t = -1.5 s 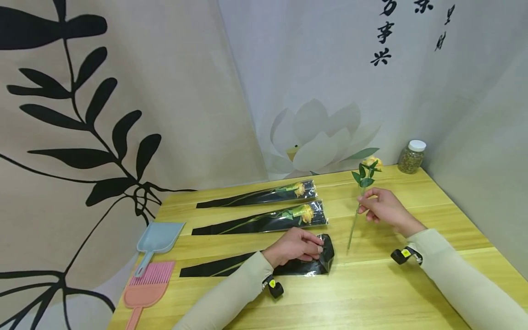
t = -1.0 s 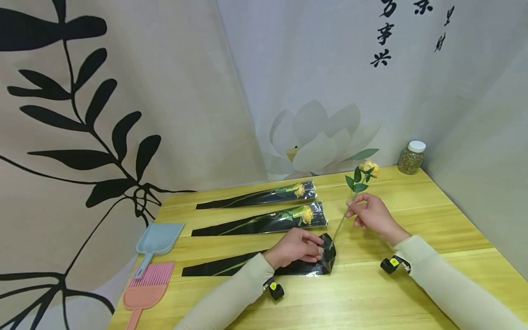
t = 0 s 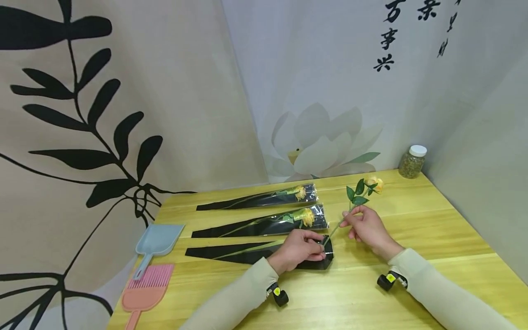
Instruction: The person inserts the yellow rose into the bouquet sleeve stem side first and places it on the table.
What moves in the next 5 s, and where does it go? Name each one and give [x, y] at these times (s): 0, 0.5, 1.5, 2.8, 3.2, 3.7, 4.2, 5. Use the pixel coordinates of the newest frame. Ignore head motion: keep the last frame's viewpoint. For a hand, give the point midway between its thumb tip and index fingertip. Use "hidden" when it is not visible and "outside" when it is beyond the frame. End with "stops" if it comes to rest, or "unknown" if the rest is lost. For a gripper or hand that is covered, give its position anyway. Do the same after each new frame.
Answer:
yellow rose with green stem: [354, 203] [357, 203] [353, 215] [356, 219] [355, 222] [348, 224] [342, 223] [342, 223]
left hand: [320, 244] [319, 239] [320, 233] [322, 232] [322, 232] [322, 229] stops
right hand: [341, 214] [343, 214] [336, 224] [343, 224] [340, 227] [333, 229] [334, 228] [344, 221]

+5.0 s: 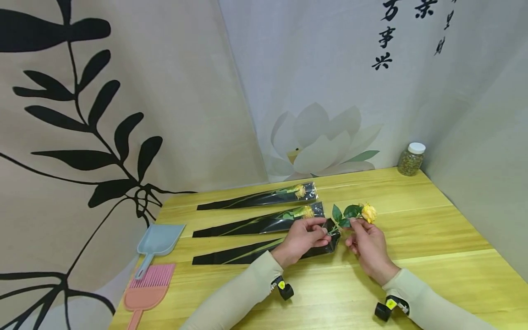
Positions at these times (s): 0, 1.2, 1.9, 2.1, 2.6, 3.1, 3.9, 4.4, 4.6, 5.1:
yellow rose with green stem: [342, 221] [335, 226] [335, 227] [333, 228] [333, 229] [333, 228] [332, 232] [331, 235] [329, 240] [320, 248]
right hand: [344, 219] [337, 231] [331, 232] [333, 231] [344, 226] [340, 226] [331, 230] [330, 232] [326, 236] [318, 243]

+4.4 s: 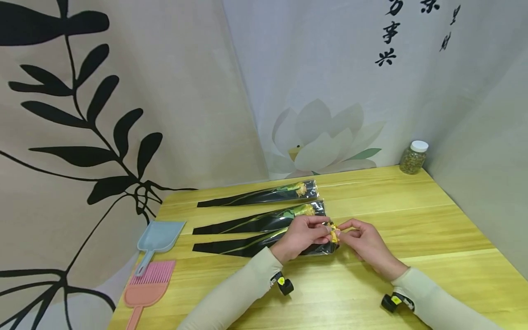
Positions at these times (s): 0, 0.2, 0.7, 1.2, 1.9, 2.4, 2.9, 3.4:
yellow rose with green stem: [332, 234] [330, 238] [320, 246] [319, 245] [317, 243] [308, 241] stops
left hand: [326, 224] [326, 224] [328, 228] [328, 229] [316, 228] [301, 238] stops
right hand: [331, 231] [326, 234] [319, 242] [321, 237] [330, 231] [325, 231] [327, 229] [332, 230]

